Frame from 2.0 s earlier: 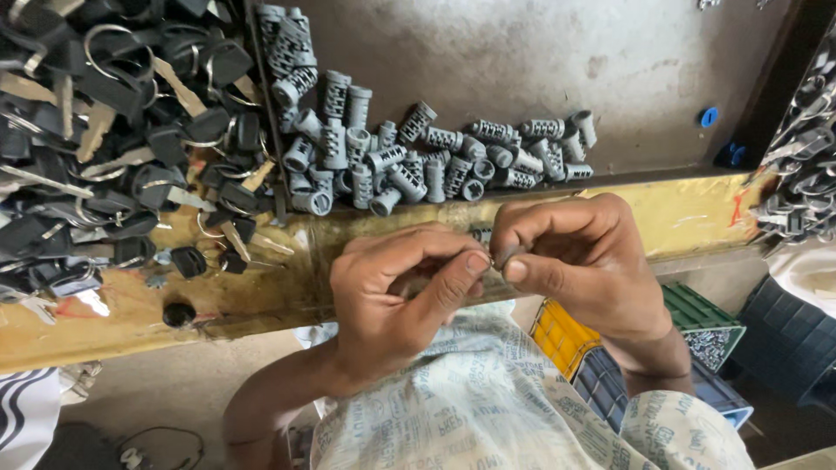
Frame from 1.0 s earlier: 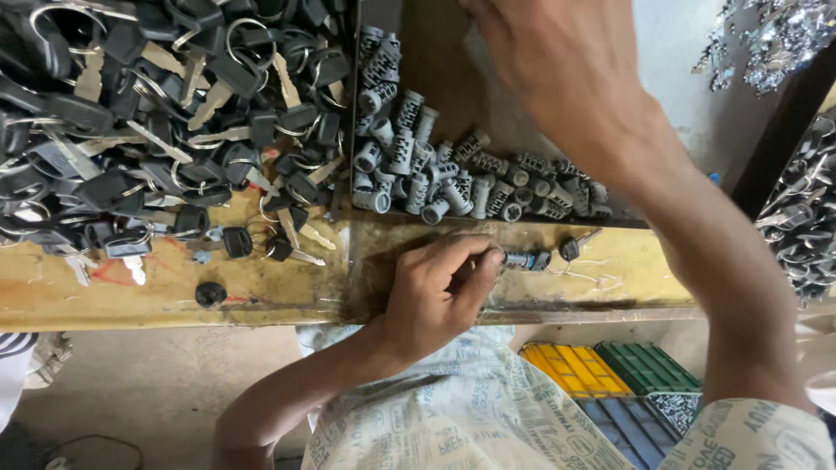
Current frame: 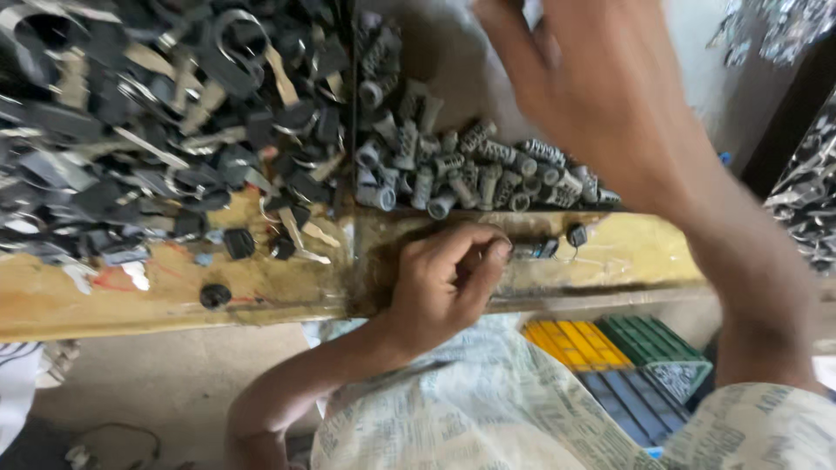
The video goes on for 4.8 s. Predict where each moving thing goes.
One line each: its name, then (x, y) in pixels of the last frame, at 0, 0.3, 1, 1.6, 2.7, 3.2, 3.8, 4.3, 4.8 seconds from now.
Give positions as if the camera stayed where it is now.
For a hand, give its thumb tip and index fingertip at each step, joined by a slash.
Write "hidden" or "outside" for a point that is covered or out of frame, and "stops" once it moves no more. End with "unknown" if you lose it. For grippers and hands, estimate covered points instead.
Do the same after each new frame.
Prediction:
grey slotted lock cylinder: hidden hidden hidden hidden (534, 269) (520, 261) (521, 265) (508, 284) (494, 274)
blue round lock cap: (725, 158) (725, 158) (725, 158) (725, 158) (725, 158) (725, 158) (725, 158) (725, 158) (690, 148)
tiny metal lock shutter: (506, 248) (507, 262) (515, 274) (502, 255) (521, 257) hidden hidden hidden hidden
left hand: (502, 250)/(501, 244) (492, 264)/(505, 265) (506, 270)/(514, 264) (490, 262)/(492, 259) (509, 263)/(508, 278) (516, 263)/(504, 266) (527, 262)/(517, 258) (505, 280)/(502, 273) (491, 275)/(494, 263)
right hand: (499, 91)/(514, 78) (518, 286)/(549, 279) (538, 263)/(552, 256) (501, 146)/(487, 125) (546, 270)/(547, 242) (545, 267)/(537, 242) (535, 273)/(545, 246) (584, 259)/(604, 247) (692, 165)/(702, 159)

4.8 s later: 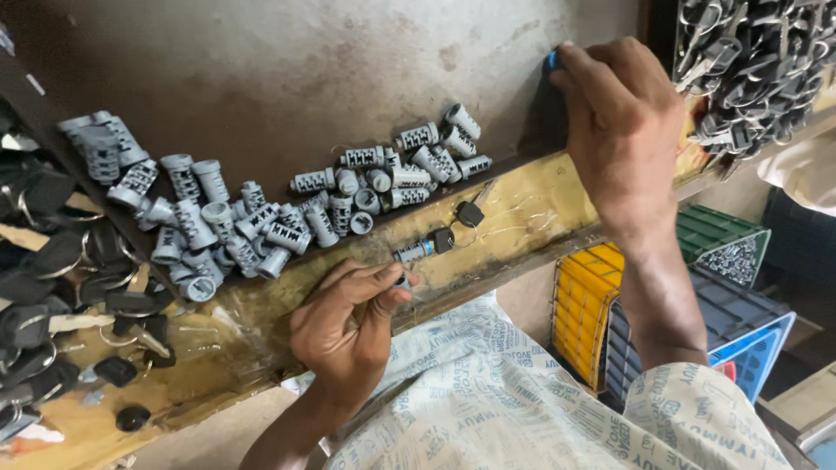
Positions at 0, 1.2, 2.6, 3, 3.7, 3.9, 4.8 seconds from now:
pair of black-headed keys on a ring: (462, 222) (462, 222) (413, 281) (412, 283) hidden hidden hidden
grey slotted lock cylinder: (401, 278) (430, 298) (383, 297) hidden hidden hidden hidden
blue round lock cap: (553, 60) (433, 294) (389, 295) hidden hidden hidden hidden
left hand: (400, 280)/(396, 268) (438, 298)/(445, 287) (382, 291)/(391, 272) (406, 288)/(425, 290) (397, 273)/(412, 277) (396, 269)/(409, 273) (392, 261)/(406, 265)
right hand: (569, 75)/(572, 65) (456, 289)/(455, 280) (425, 284)/(443, 284) (443, 312)/(431, 287) outside outside outside

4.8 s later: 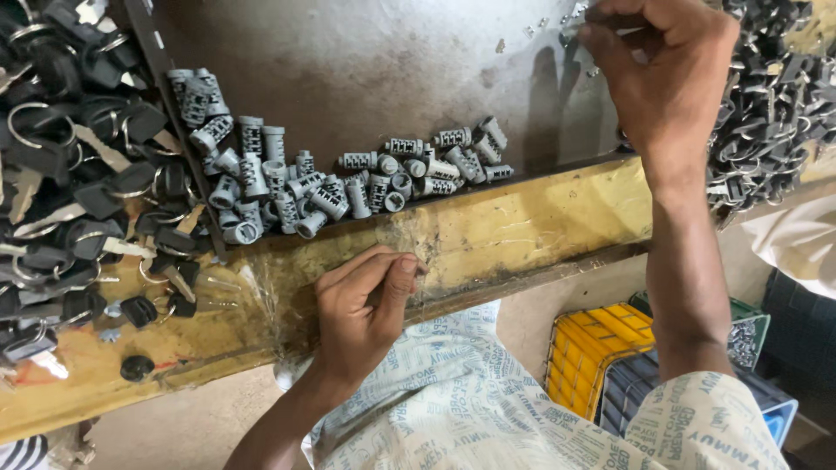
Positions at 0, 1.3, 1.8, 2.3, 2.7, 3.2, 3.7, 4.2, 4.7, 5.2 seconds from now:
left hand: (410, 259)/(420, 268) (423, 266)/(418, 268) (424, 264)/(422, 266) (414, 267)/(412, 273) (422, 273)/(430, 279) (452, 257)/(451, 257) (443, 248)/(448, 258) (411, 259)/(418, 263) (408, 256)/(404, 255) (412, 256)/(408, 255)
right hand: (603, 40)/(602, 23) outside unknown

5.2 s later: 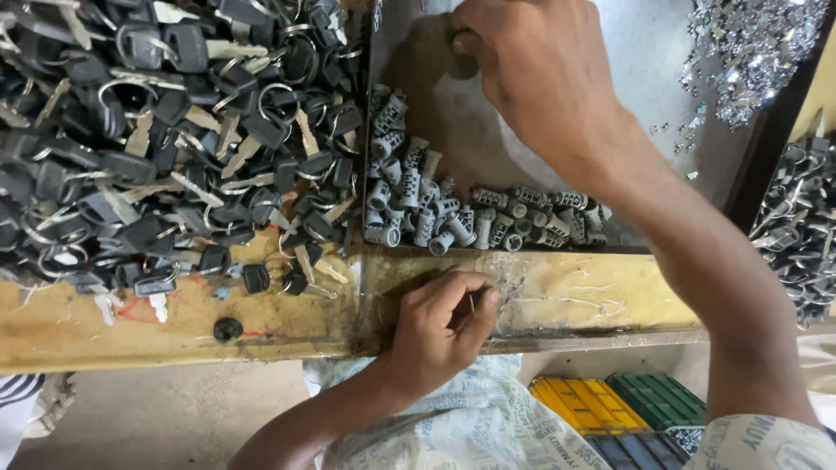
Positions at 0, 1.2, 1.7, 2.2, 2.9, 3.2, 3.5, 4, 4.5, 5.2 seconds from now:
grey slotted lock cylinder: (609, 208) (609, 208) (598, 204) (598, 298) (575, 325) (570, 323) (600, 334) (546, 324) (545, 318) (554, 326)
blue round lock cap: hidden hidden hidden hidden hidden hidden hidden hidden (657, 219) (594, 300)
tiny metal lock shutter: hidden (515, 312) (510, 307) (543, 306) (554, 316) hidden hidden hidden hidden hidden
left hand: (491, 295)/(486, 293) (508, 310)/(512, 306) (505, 314)/(505, 315) (534, 310)/(538, 329) (550, 318)/(540, 326) (556, 316)/(545, 315) (581, 357)/(564, 326) (525, 319)/(529, 316) (527, 317)/(531, 310) (527, 324)/(533, 313)
right hand: (473, 41)/(463, 34) (545, 318)/(545, 306) (598, 224)/(609, 203) (589, 300)/(598, 281) (550, 325)/(576, 315) (547, 333)/(575, 324) (554, 315)/(590, 306) (725, 240)/(718, 237) (687, 247)/(684, 239) (604, 296)/(610, 295)

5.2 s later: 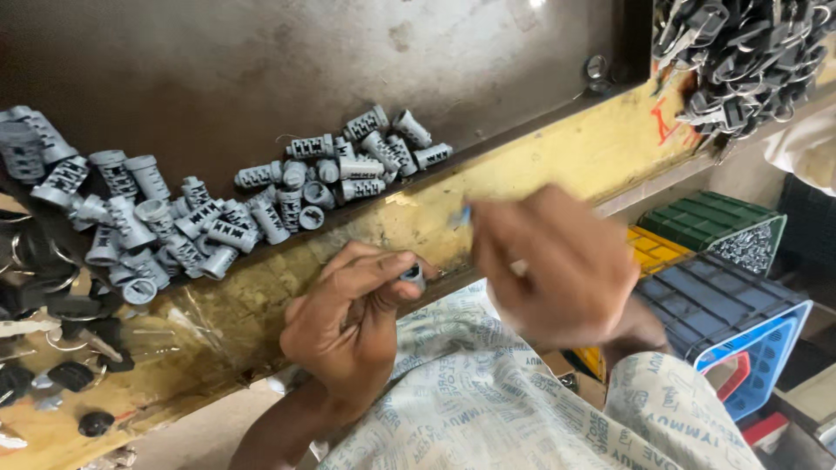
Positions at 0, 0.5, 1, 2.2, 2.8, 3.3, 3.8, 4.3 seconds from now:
grey slotted lock cylinder: (411, 273) (412, 343) (409, 283) (374, 276) (359, 277) (360, 274) (375, 261) (387, 251)
blue round lock cap: (464, 214) (435, 249) (412, 278) (379, 275) (366, 275) (366, 272) (386, 257) (403, 245)
pair of black-headed keys on a ring: hidden hidden hidden (475, 238) (432, 258) (399, 270) (400, 250) (418, 233)
left hand: (405, 271)/(402, 259) (397, 323)/(392, 294) (407, 278)/(415, 264) (384, 276)/(386, 258) (377, 285)/(377, 250) (375, 276)/(372, 250) (382, 259)/(392, 238) (389, 272)/(411, 241)
right hand: (479, 202)/(479, 201) (408, 351)/(413, 310) (532, 233)/(536, 216) (497, 241)/(477, 202) (431, 255)/(443, 234) (415, 249)/(440, 259) (397, 259)/(414, 242) (492, 54)/(481, 43)

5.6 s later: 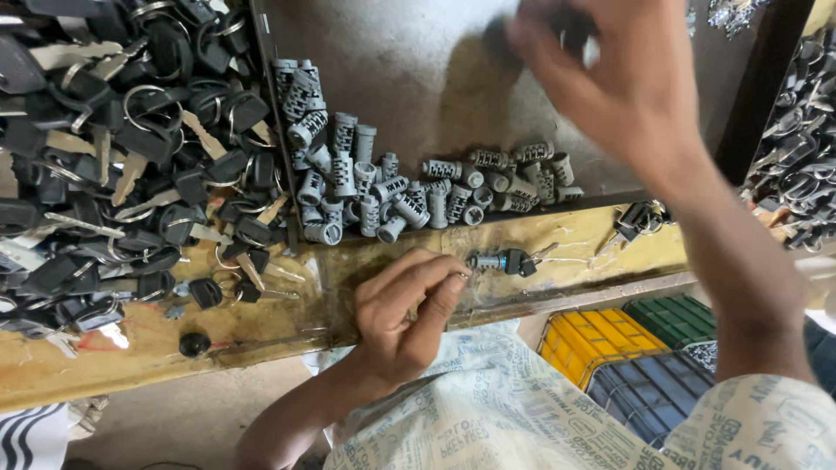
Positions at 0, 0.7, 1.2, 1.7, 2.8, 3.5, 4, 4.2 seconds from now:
tiny metal lock shutter: (465, 274) (504, 291) (469, 283) hidden (495, 301) (500, 306) hidden hidden
left hand: (454, 273)/(467, 264) (495, 298)/(488, 282) (451, 288)/(457, 282) (425, 268)/(430, 266) (482, 298)/(494, 293) (485, 303)/(496, 297) (448, 293)/(461, 281) (449, 279)/(459, 271)
right hand: (527, 17)/(534, 30) (516, 276)/(526, 268) (472, 283)/(473, 258) (414, 4)/(426, 10) (497, 303)/(525, 304) (503, 302)/(522, 303) (470, 163)/(467, 162) (356, 83)/(381, 58)

